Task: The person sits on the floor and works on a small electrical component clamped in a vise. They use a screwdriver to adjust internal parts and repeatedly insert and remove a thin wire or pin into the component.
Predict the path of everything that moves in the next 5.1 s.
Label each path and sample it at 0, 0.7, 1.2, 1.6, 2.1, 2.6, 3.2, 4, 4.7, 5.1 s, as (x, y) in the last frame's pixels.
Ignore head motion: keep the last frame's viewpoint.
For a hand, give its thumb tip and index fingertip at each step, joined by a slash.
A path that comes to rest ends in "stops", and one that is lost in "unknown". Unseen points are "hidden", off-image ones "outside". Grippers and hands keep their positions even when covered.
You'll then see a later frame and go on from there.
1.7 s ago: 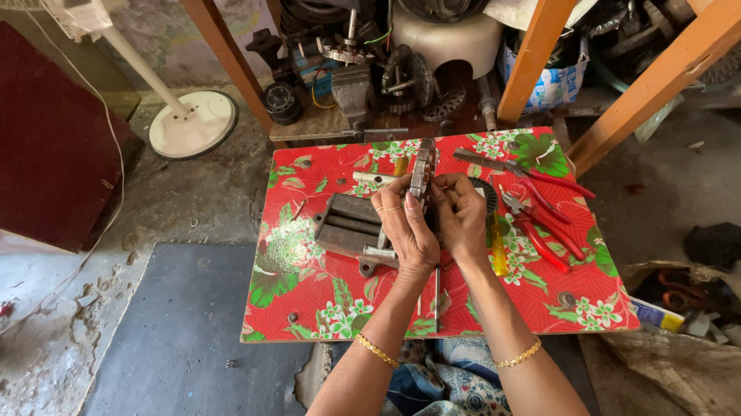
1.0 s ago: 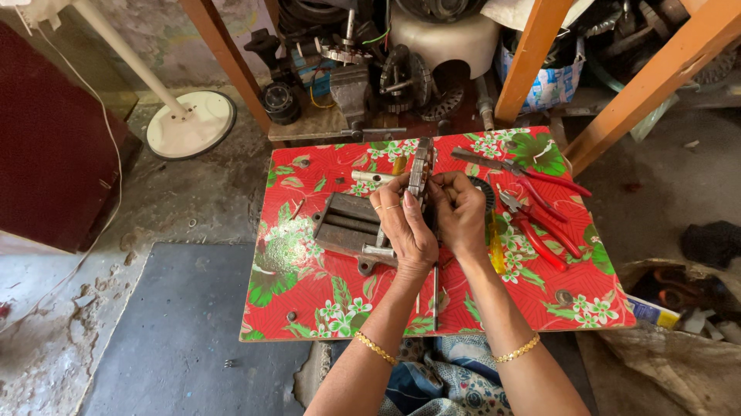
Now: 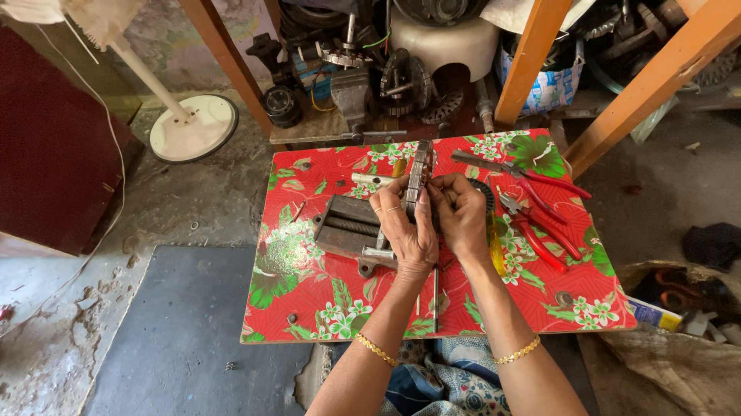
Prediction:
thin copper wire: (430, 184) (430, 183) (430, 183) (429, 185) (458, 215) (459, 199) (427, 167) (420, 167) (416, 192) (448, 189)
left hand: (423, 193)/(407, 179) (422, 193)/(406, 179) (423, 194)/(407, 180) (421, 195)/(402, 180) (443, 238)/(447, 210) (445, 218)/(443, 211) (408, 143)/(409, 156) (400, 151)/(399, 160) (402, 187)/(398, 192) (406, 191)/(402, 191)
right hand: (432, 188)/(432, 184) (432, 188)/(432, 185) (432, 189)/(433, 186) (434, 192)/(434, 188) (472, 226)/(469, 220) (475, 203)/(468, 185) (437, 181)/(439, 184) (435, 179)/(437, 186) (429, 200)/(435, 199) (492, 190)/(497, 192)

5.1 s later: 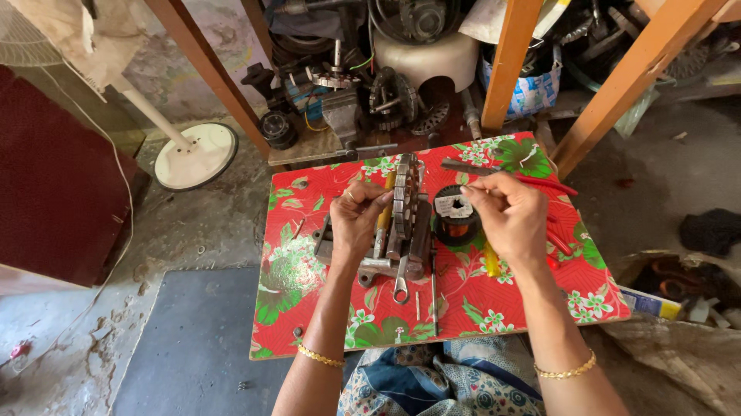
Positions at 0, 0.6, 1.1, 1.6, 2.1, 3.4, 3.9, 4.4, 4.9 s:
thin copper wire: (428, 192) (439, 194) (414, 189) (424, 199) (430, 196) (405, 169) (408, 173) (408, 176) (404, 188)
left hand: (391, 197)/(387, 197) (387, 201)/(386, 191) (388, 199)/(389, 190) (389, 196)/(381, 176) (407, 190)/(393, 169) (399, 168)/(395, 161) (411, 168)/(410, 159) (398, 169)/(389, 168) (382, 183)/(380, 185)
right hand: (467, 189)/(473, 190) (491, 193)/(496, 200) (435, 202)/(431, 185) (432, 201)/(435, 206) (440, 198)/(443, 203) (410, 178)/(415, 178) (412, 185)/(410, 181) (415, 184)/(418, 189) (413, 192)/(414, 195)

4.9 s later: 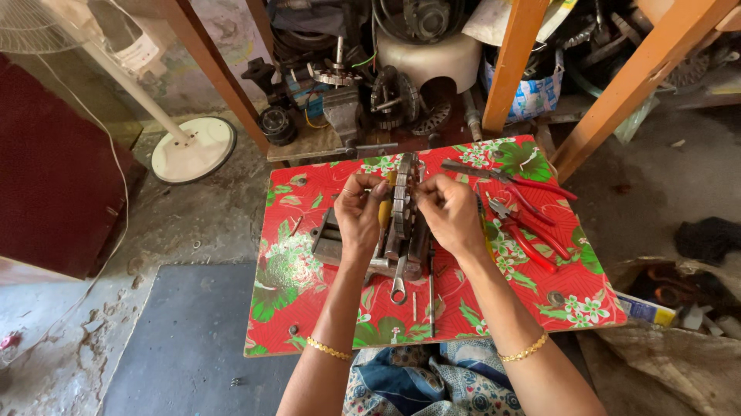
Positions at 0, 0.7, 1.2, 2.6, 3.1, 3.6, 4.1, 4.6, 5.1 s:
thin copper wire: (406, 188) (425, 200) (445, 201) (407, 164) (400, 174) (410, 192) (407, 176) (433, 192) (490, 203)
left hand: (385, 183)/(383, 185) (386, 204)/(390, 198) (430, 204)/(429, 183) (398, 139)/(389, 148) (383, 161)/(376, 168) (390, 198)/(383, 196) (383, 188)/(379, 189) (379, 190)/(381, 185) (421, 173)/(428, 142)
right hand: (415, 193)/(417, 196) (438, 203)/(445, 208) (453, 203)/(463, 210) (413, 181)/(418, 187) (416, 188)/(419, 192) (426, 187)/(432, 196) (427, 170)/(437, 184) (453, 194)/(460, 207) (500, 211)/(506, 215)

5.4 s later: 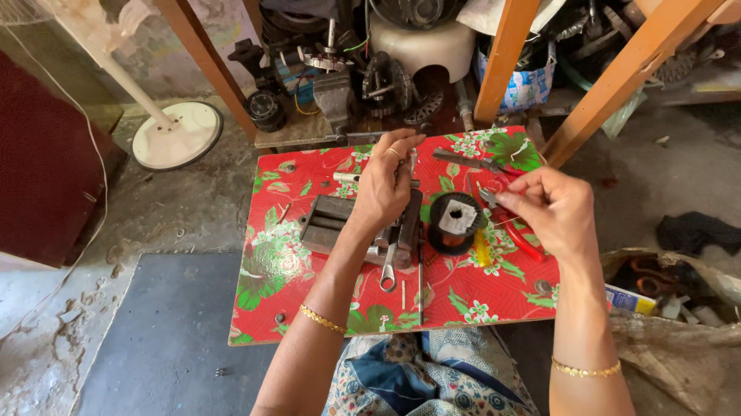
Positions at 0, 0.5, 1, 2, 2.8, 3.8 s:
black spool of copper wire: (455, 223) (457, 217) (457, 207) (454, 227) (452, 209) (455, 221)
thin copper wire: (492, 198) (498, 200) (463, 170) (443, 212) (473, 144) (462, 161)
right hand: (504, 195)/(513, 192) (507, 200)/(514, 202) (468, 176)/(473, 165) (454, 206)/(457, 211) (490, 152)/(494, 142) (462, 154)/(464, 153)

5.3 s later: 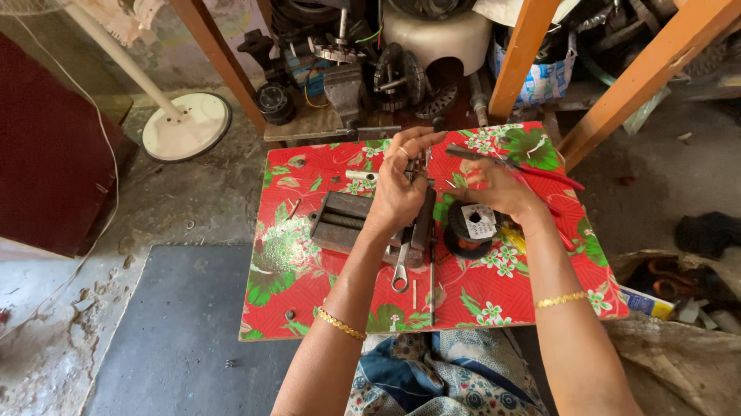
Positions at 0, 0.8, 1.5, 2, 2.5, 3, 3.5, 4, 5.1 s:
round metal motor stator: (415, 168) (414, 163) (415, 166) (417, 170) (417, 171) (421, 170) (414, 166) (410, 171) (401, 182)
black spool of copper wire: (472, 228) (470, 221) (471, 226) (466, 241) stops
thin copper wire: (457, 185) (514, 171) (567, 159) (503, 176) (424, 197) (433, 186) (428, 154) (416, 152) (385, 154)
left hand: (415, 178)/(441, 134) (414, 174)/(440, 132) (416, 178)/(442, 135) (418, 179)/(443, 138) (422, 159)/(421, 120) (396, 152)/(422, 121) (418, 176)/(394, 113) (414, 178)/(396, 116) (417, 170)/(343, 137)
right hand: (457, 193)/(463, 171) (526, 171)/(523, 196) (575, 143)/(576, 153) (662, 191)/(648, 171) (426, 202)/(431, 177) (440, 188)/(443, 199) (432, 150)/(447, 170) (419, 150)/(430, 174) (384, 157)/(399, 153)

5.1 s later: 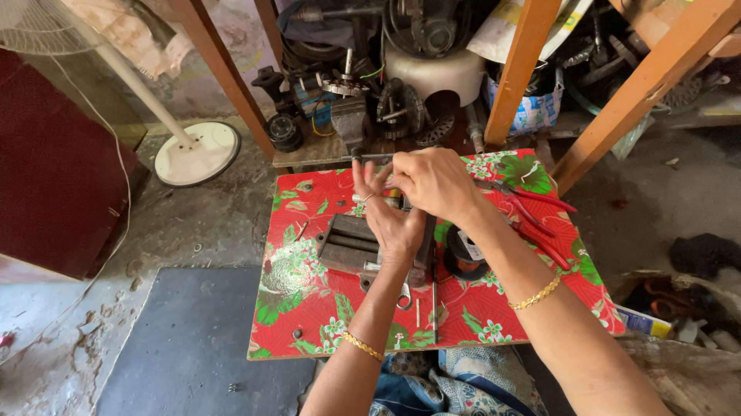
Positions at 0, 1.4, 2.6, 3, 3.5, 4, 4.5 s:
round metal motor stator: (408, 201) (420, 195) stops
thin copper wire: (393, 176) (428, 213) (432, 212) (442, 214) stops
left hand: (421, 190)/(355, 161) (430, 219)/(409, 199) (426, 216)/(409, 198) (428, 211)/(406, 193) (436, 198)/(410, 187) (425, 195)/(407, 198) (427, 195)/(408, 207)
right hand: (392, 178)/(405, 175) (432, 211)/(435, 207) (438, 213)/(442, 216) (448, 217)/(448, 218) (445, 221)/(442, 221) (444, 217)/(445, 217) (442, 216)/(443, 215)

